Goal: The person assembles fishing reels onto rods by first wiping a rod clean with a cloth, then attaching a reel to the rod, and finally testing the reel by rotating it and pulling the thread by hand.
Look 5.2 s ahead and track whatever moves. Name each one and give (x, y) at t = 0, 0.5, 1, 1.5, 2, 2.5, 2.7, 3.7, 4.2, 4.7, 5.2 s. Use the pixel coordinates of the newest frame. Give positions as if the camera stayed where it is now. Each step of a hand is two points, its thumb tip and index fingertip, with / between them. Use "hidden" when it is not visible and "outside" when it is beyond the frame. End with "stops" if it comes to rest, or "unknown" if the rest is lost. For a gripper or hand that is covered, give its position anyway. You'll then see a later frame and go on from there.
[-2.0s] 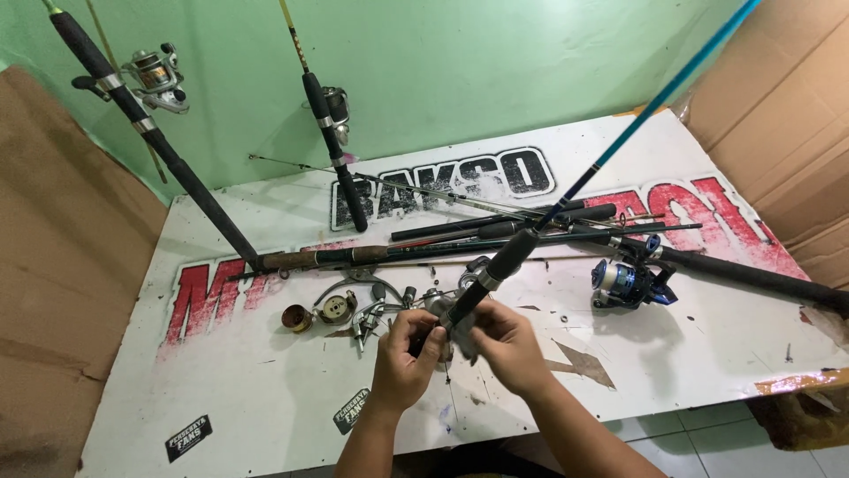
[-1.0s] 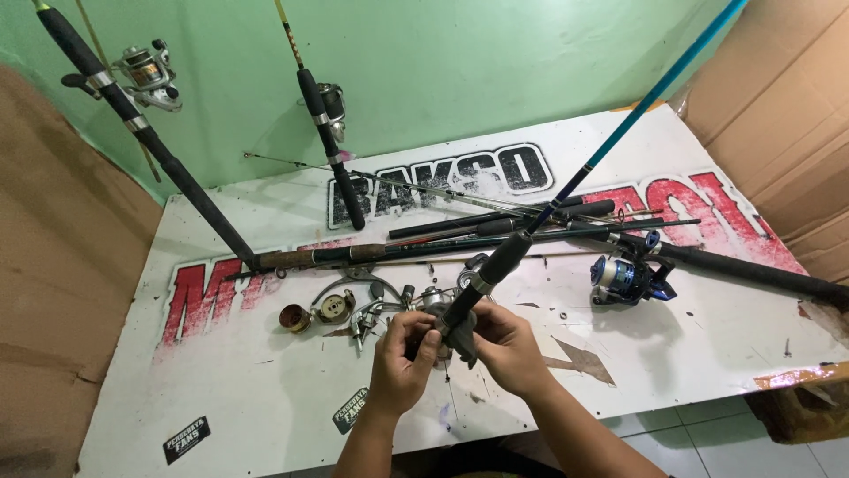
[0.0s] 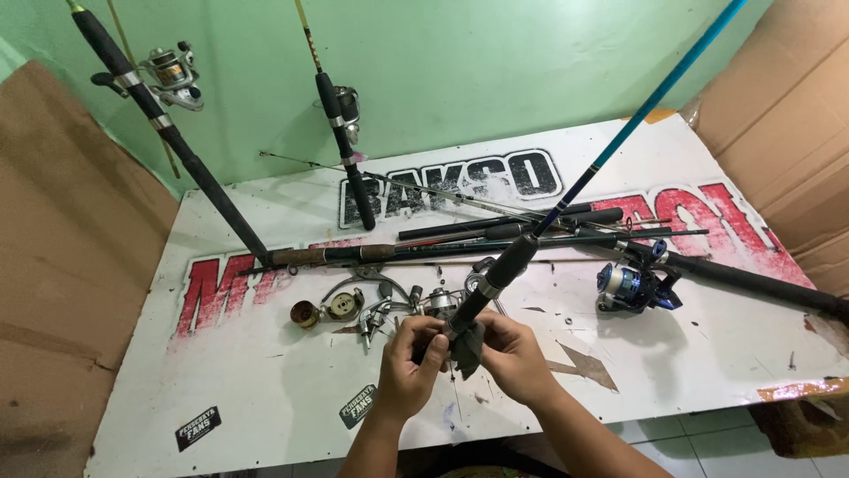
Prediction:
blue fishing rod with black handle: (584, 179) (585, 178) (582, 182) (582, 177) (587, 182) (586, 181) (588, 186) (594, 217) (582, 231) (577, 244) (582, 240)
gray cloth: (467, 345) (468, 346) (470, 344) (460, 355) (471, 341) (468, 345) (472, 336) (489, 326) (508, 319) (504, 324) (504, 316)
left hand: (444, 339)/(440, 328) (442, 340)/(439, 328) (443, 342)/(438, 331) (444, 342)/(439, 330) (447, 341)/(440, 330) (446, 339)/(441, 328) (447, 341)/(440, 329) (439, 352)/(428, 338) (433, 359)/(422, 348) (433, 350)/(423, 345) (436, 337)/(432, 329)
right hand: (468, 340)/(459, 327) (467, 341)/(460, 329) (470, 334)/(462, 325) (461, 346)/(455, 334) (472, 334)/(464, 322) (468, 340)/(461, 328) (471, 332)/(464, 320) (492, 320)/(485, 306) (509, 307)/(498, 299) (506, 312)/(497, 302) (509, 303)/(499, 291)

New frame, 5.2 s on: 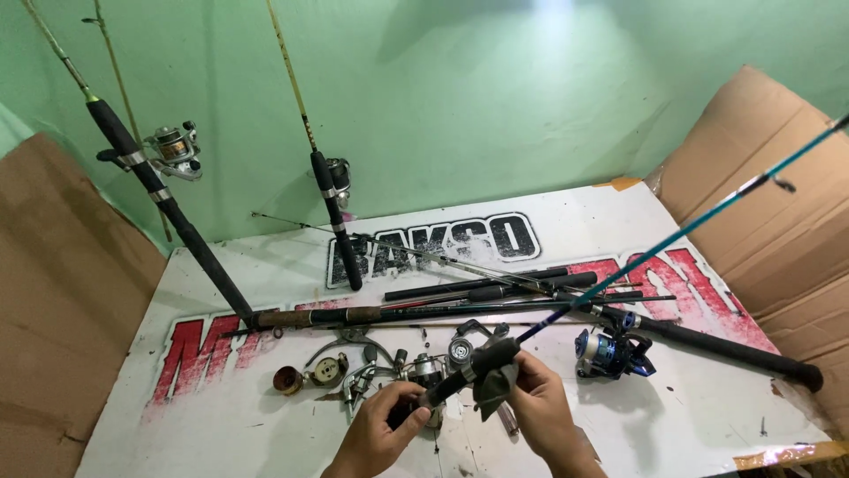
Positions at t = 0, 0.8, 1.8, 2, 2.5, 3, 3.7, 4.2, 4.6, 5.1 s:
blue fishing rod with black handle: (566, 308) (553, 289) (561, 277) (571, 281) (562, 273) (567, 276) (565, 270) stops
gray cloth: (494, 385) (482, 359) (465, 365) (454, 382) (448, 382) (463, 374) (465, 368) (474, 370) (494, 359) (474, 365)
left hand: (425, 407)/(421, 396) (434, 399)/(428, 394) (442, 398)/(433, 383) (440, 396)/(433, 383) (436, 396)/(432, 388) (433, 394)/(429, 390) (448, 403)/(431, 383) (455, 389)/(447, 379) (469, 377)/(458, 377) (456, 367)/(455, 363)
right hand: (498, 371)/(488, 358) (489, 364)/(483, 345) (475, 372)/(468, 358) (463, 382)/(457, 363) (454, 393)/(448, 378) (468, 378)/(461, 365) (471, 375)/(461, 354) (483, 371)/(472, 347) (501, 360)/(495, 350) (479, 366)/(474, 353)

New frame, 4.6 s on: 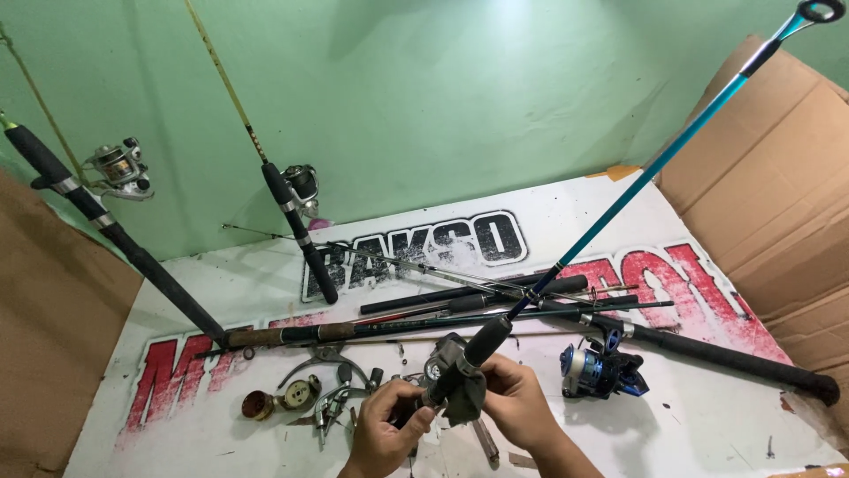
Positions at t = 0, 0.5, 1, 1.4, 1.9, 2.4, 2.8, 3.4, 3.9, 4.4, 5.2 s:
blue fishing rod with black handle: (548, 276) (541, 283) (518, 270) (516, 269) (513, 268) (523, 279) (521, 280) (532, 289) (537, 301) (536, 296) (532, 293)
gray cloth: (459, 385) (437, 391) (417, 399) (402, 427) (411, 417) (407, 420) (413, 409) (416, 403) (400, 419) (413, 411) (401, 415)
left hand: (430, 407)/(423, 403) (414, 397)/(419, 388) (387, 406)/(388, 393) (383, 410)/(383, 401) (379, 408)/(383, 406) (382, 416)/(383, 413) (395, 440)/(382, 411) (400, 436)/(388, 411) (397, 440)/(385, 415) stops
right hand: (467, 386)/(461, 375) (442, 394)/(438, 378) (418, 396)/(410, 376) (404, 417)/(397, 395) (411, 410)/(404, 387) (409, 421)/(403, 393) (411, 420)/(406, 389) (418, 410)/(412, 386) (400, 434)/(391, 404) (415, 422)/(408, 390) (406, 426)/(398, 399)

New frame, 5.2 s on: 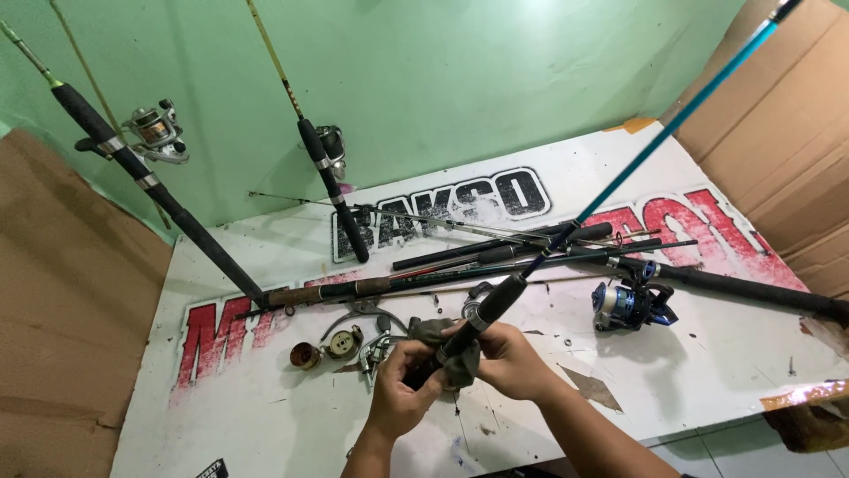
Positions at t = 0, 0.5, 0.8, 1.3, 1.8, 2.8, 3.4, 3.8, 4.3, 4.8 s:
blue fishing rod with black handle: (568, 231) (559, 226) (557, 224) (535, 207) (541, 210) (514, 197) (525, 196) (535, 205) (539, 213) (555, 224)
gray cloth: (451, 352) (451, 352) (453, 357) (468, 356) (464, 350) (475, 358) (474, 359) (484, 353) (475, 367) (485, 358)
left hand: (444, 375)/(432, 356) (439, 367)/(431, 359) (432, 366)/(426, 358) (429, 357)/(428, 348) (446, 365)/(433, 347) (437, 358)/(434, 341) (440, 357)/(436, 345) (442, 360)/(438, 349) (443, 360)/(440, 352) (443, 369)/(438, 355)
right hand: (457, 361)/(447, 337) (457, 361)/(444, 334) (456, 364)/(447, 338) (468, 354)/(461, 335) (467, 351)/(456, 316) (465, 353)/(465, 338) (464, 347)/(463, 340) (469, 342)/(472, 336) (461, 353)/(464, 344) (470, 344)/(463, 329)

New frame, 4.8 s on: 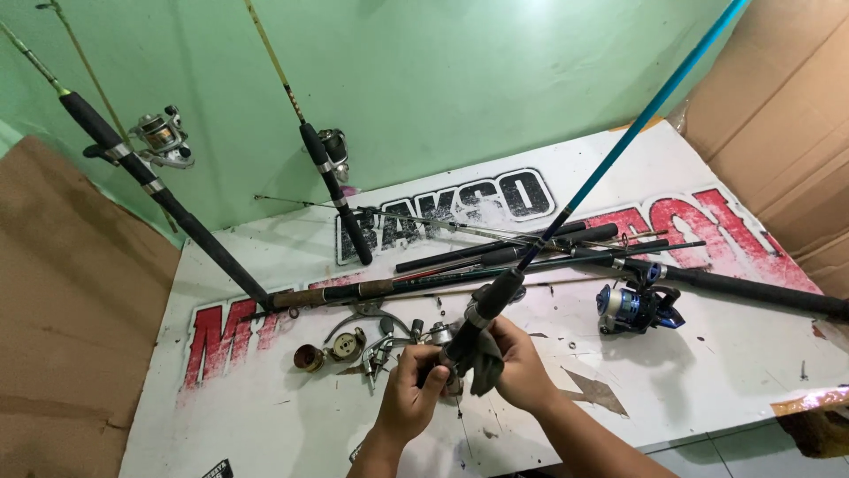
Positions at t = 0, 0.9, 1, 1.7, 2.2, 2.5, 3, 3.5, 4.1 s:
blue fishing rod with black handle: (556, 224) (544, 210) (543, 213) (550, 225) (539, 231) (544, 243) (545, 285) (535, 289) (474, 264)
gray cloth: (484, 360) (480, 356) (475, 361) (477, 358) (489, 352) (493, 348) (527, 326) (502, 324) (500, 331)
left hand: (443, 370)/(439, 356) (440, 366)/(437, 350) (445, 369)/(438, 351) (447, 358)/(438, 346) (443, 367)/(438, 361) (446, 372)/(437, 366) (434, 384)/(417, 376) (421, 387)/(405, 380) (403, 382)/(393, 376)
right hand: (469, 345)/(462, 330) (471, 336)/(465, 336) (461, 347)/(455, 339) (468, 341)/(457, 329) (473, 344)/(465, 326) (480, 338)/(468, 327) (521, 326)/(501, 298) (506, 325)/(494, 315) (527, 337)/(513, 315)

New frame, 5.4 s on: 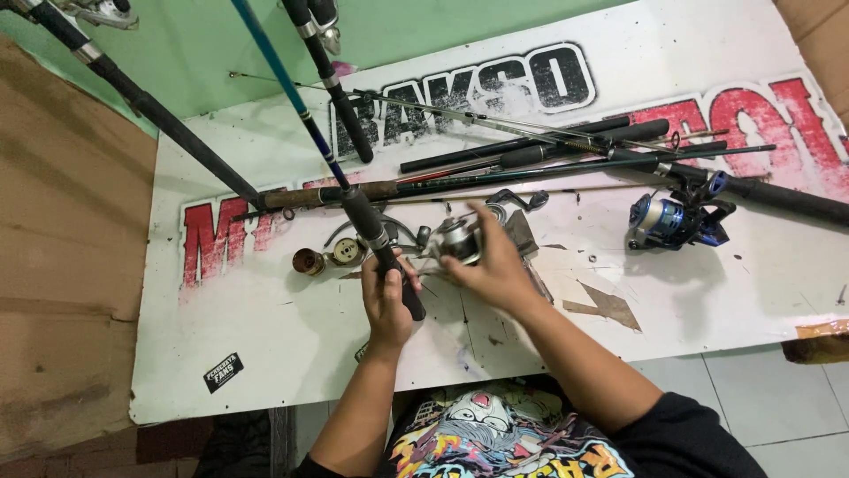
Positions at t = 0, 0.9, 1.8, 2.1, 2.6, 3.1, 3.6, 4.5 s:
blue fishing rod with black handle: (312, 126) (384, 50) (421, 56) (416, 59) (390, 84) (369, 97) (360, 126) (346, 132)
silver spinning reel with gold bail: (458, 242) (503, 224) (526, 210) (529, 212) (520, 221) (512, 221) (506, 224) (504, 220)
left hand: (393, 271)/(397, 252) (413, 260)/(422, 239) (433, 264)/(433, 239) (432, 262)/(426, 224) (419, 253)/(431, 238) (421, 251)/(443, 239) (431, 261)/(442, 247) (404, 262)/(436, 258)
right hand: (446, 263)/(468, 204) (478, 238)/(546, 177) (493, 217)/(575, 168) (491, 220)/(576, 173) (484, 231)/(566, 182) (479, 234)/(557, 179) (477, 238)/(548, 180) (474, 236)/(544, 178)

